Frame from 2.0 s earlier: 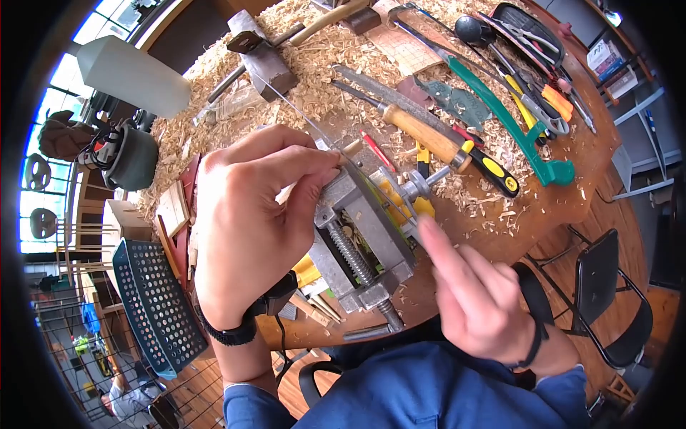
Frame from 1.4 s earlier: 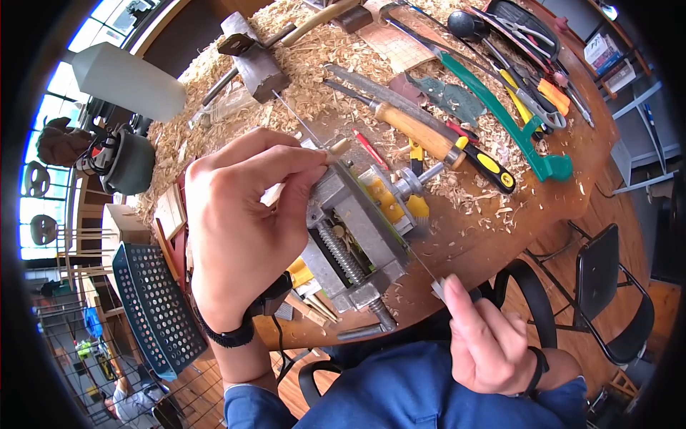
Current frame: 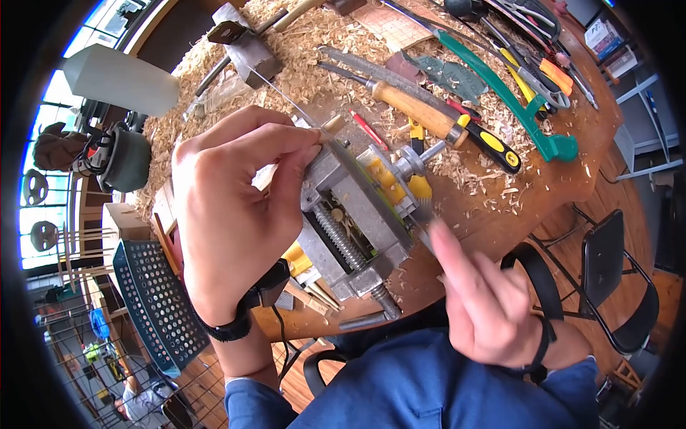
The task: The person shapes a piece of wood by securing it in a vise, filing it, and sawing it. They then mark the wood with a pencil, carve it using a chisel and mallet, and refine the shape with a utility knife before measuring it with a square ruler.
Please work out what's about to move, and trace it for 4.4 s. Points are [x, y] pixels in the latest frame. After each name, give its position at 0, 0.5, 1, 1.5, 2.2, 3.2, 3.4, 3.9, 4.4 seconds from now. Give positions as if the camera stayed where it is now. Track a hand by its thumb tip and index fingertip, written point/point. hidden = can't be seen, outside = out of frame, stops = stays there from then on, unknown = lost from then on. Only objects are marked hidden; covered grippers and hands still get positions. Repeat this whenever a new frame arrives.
small tapered wood piece: [323, 131] [333, 133] [335, 135] [335, 135] [337, 134] [337, 132] [333, 136] [332, 137] [293, 164]
thin saw with gray metal handle: [359, 166] [339, 141] [350, 143] [368, 159] [337, 131] [331, 128] [393, 85] [391, 113] [383, 115]
left hand: [297, 151]/[308, 136] [300, 153]/[311, 137] [296, 157]/[312, 145] [299, 153]/[316, 143] [300, 154]/[315, 140] [302, 152]/[317, 141] [305, 152]/[318, 141] [310, 152]/[316, 139] [236, 138]/[231, 145]
right hand: [458, 275]/[436, 225] [437, 252]/[412, 191] [445, 263]/[415, 198] [451, 299]/[440, 245] [428, 235]/[394, 175] [430, 233]/[394, 170] [460, 207]/[447, 131] [464, 215]/[453, 156] [430, 175]/[417, 129]

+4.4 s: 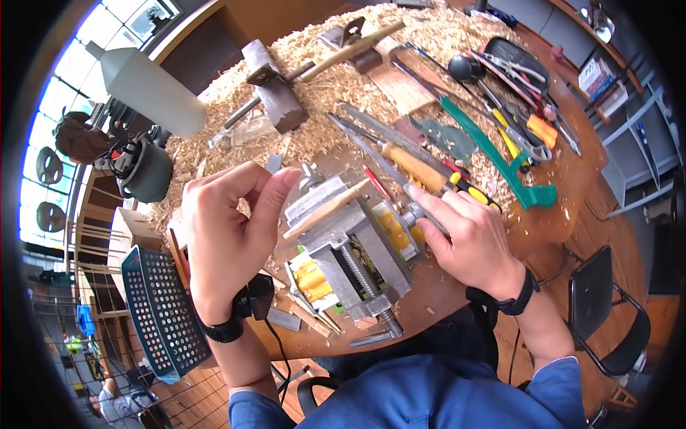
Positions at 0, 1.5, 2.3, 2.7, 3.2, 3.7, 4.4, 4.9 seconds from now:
small tapered wood piece: [327, 209] [327, 210] [320, 208] [345, 176] [348, 209] [319, 215] stops
thin saw with gray metal handle: [391, 174] [426, 216] stops
metal vise screw handle: [374, 339] [395, 347] [393, 337] [392, 331] stops
left hand: [286, 184]/[280, 188] [283, 248]/[319, 208] [265, 228]/[272, 199] [276, 199]/[288, 174] [325, 236]/[334, 189] [322, 236]/[318, 191] [332, 245]/[321, 197] [329, 240]/[324, 194]
right hand: [425, 223]/[417, 188] [383, 359]/[381, 353] [389, 382]/[395, 371] [419, 202]/[431, 131] [389, 223]/[382, 181] [469, 222]/[472, 222] [540, 162]/[541, 164] [524, 165]/[525, 159]

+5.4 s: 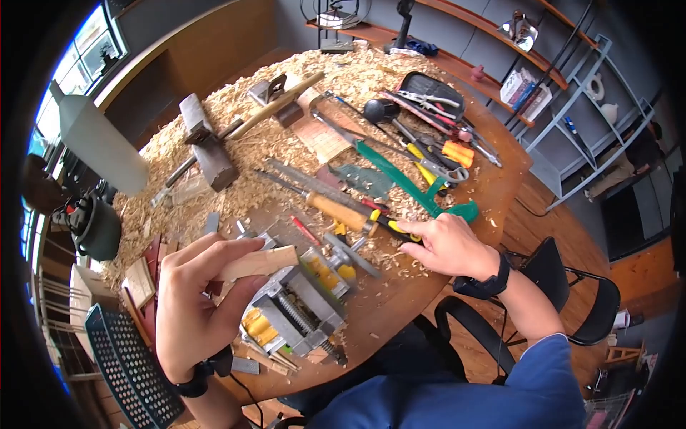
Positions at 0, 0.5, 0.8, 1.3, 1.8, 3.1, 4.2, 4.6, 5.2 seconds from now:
small tapered wood piece: [257, 263] [265, 261] [261, 263] [263, 262] [256, 262] [214, 233] [206, 256] [210, 269] [217, 260]
short flat file with black and yellow handle: hidden hidden hidden hidden hidden [451, 127] [75, 337] [173, 307] [305, 213]
left hand: [261, 281]/[255, 244] [271, 283]/[260, 236] [269, 283]/[259, 235] [271, 282]/[259, 236] [266, 278]/[256, 232] [213, 236]/[222, 218] [193, 254]/[221, 225] [196, 270]/[223, 236] [214, 269]/[228, 228]
right hand: [408, 246]/[402, 228] [401, 251]/[398, 227] [401, 249]/[398, 226] [402, 249]/[398, 226] [402, 250]/[400, 230] [467, 131]/[468, 122] [436, 232]/[466, 230] [417, 237]/[445, 217] [406, 219]/[420, 188]

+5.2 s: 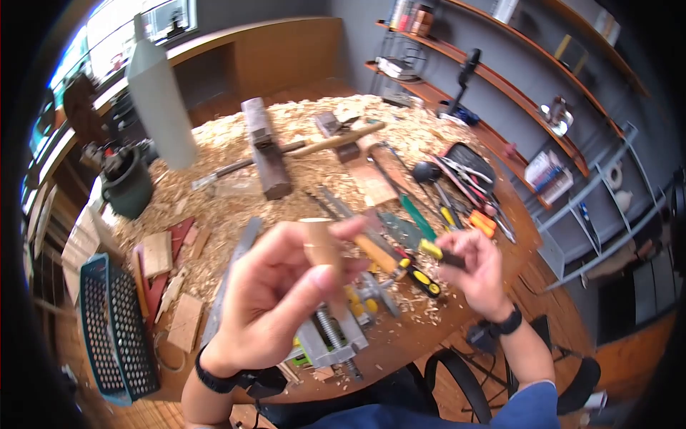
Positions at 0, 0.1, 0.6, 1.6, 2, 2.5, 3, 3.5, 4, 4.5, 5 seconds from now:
small tapered wood piece: [326, 263] [319, 256] [310, 261] [310, 258] [329, 258] [350, 290] [349, 299] [348, 289] [359, 314] [360, 319] [302, 251]
short flat file with black and yellow handle: [424, 247] [461, 205] [461, 224] [449, 207] stops
flat file with orange handle: [477, 214] hidden hidden [486, 216] [479, 243] [450, 276] [443, 286] [466, 228] stops
flat file with orange handle: [472, 220] [472, 220] [472, 220] [472, 220] [472, 220] [472, 220] [472, 220] [472, 220] [472, 220] [488, 212] [456, 280]
left hand: [329, 269]/[338, 241] [322, 262]/[329, 237] [317, 268]/[315, 251] [317, 263]/[314, 251] [336, 264]/[343, 254] [350, 299]/[376, 288] [351, 306]/[378, 289] [358, 296]/[358, 274] [364, 323]/[369, 310] [364, 331]/[364, 331] [333, 258]/[328, 243]
right hand: [441, 270]/[459, 248] [469, 233]/[480, 220] [466, 231]/[474, 225] [484, 226]/[486, 215] [481, 255]/[483, 244] [452, 290]/[449, 268] [454, 301]/[427, 273] [472, 238]/[473, 232] [479, 221]/[482, 219] [499, 226]/[496, 214] [458, 285]/[443, 298]

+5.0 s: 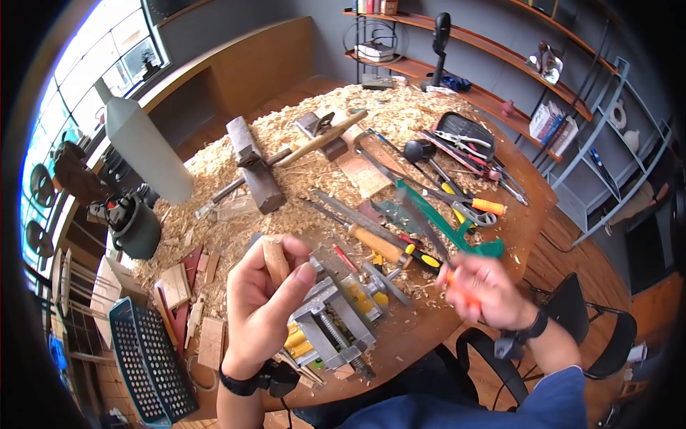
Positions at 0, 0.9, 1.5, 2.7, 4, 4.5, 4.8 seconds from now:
small tapered wood piece: [278, 265] [272, 297] [281, 302] [255, 238] [293, 271] [292, 281] [294, 277]
metal vise screw handle: [366, 372] [366, 372] [366, 372] [366, 372] [378, 356] [355, 389] [359, 372]
flat file with orange handle: [447, 266] [398, 313] [399, 308] [437, 305] [429, 309] stops
left hand: [306, 267]/[303, 252] [318, 301]/[320, 282] [322, 302]/[329, 286] [253, 258]/[284, 227] [293, 281]/[297, 276] [299, 288]/[296, 274] [296, 289]/[293, 276]
right hand: [456, 268]/[445, 283] [403, 332]/[402, 313] [399, 328]/[408, 301] [441, 307]/[437, 296] [390, 377]/[399, 373] [374, 407]/[366, 407] [366, 389]/[354, 384]

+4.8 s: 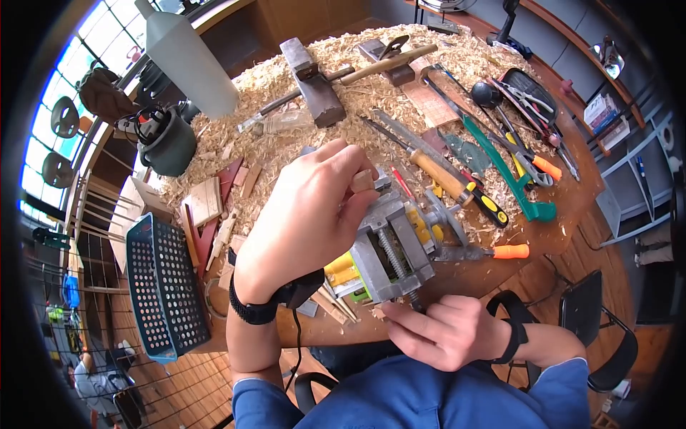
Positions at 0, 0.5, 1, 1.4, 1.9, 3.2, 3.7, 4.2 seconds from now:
metal vise screw handle: [416, 309] [419, 316] [403, 321] [401, 325] [400, 328] [425, 318] [395, 312] [410, 303]
right hand: [413, 332]/[403, 324] [411, 321]/[430, 312] [406, 336]/[386, 327] [382, 337]/[389, 334] [381, 340]/[388, 336] [413, 319]/[428, 314] [396, 334]/[382, 325] [401, 332]/[401, 321]

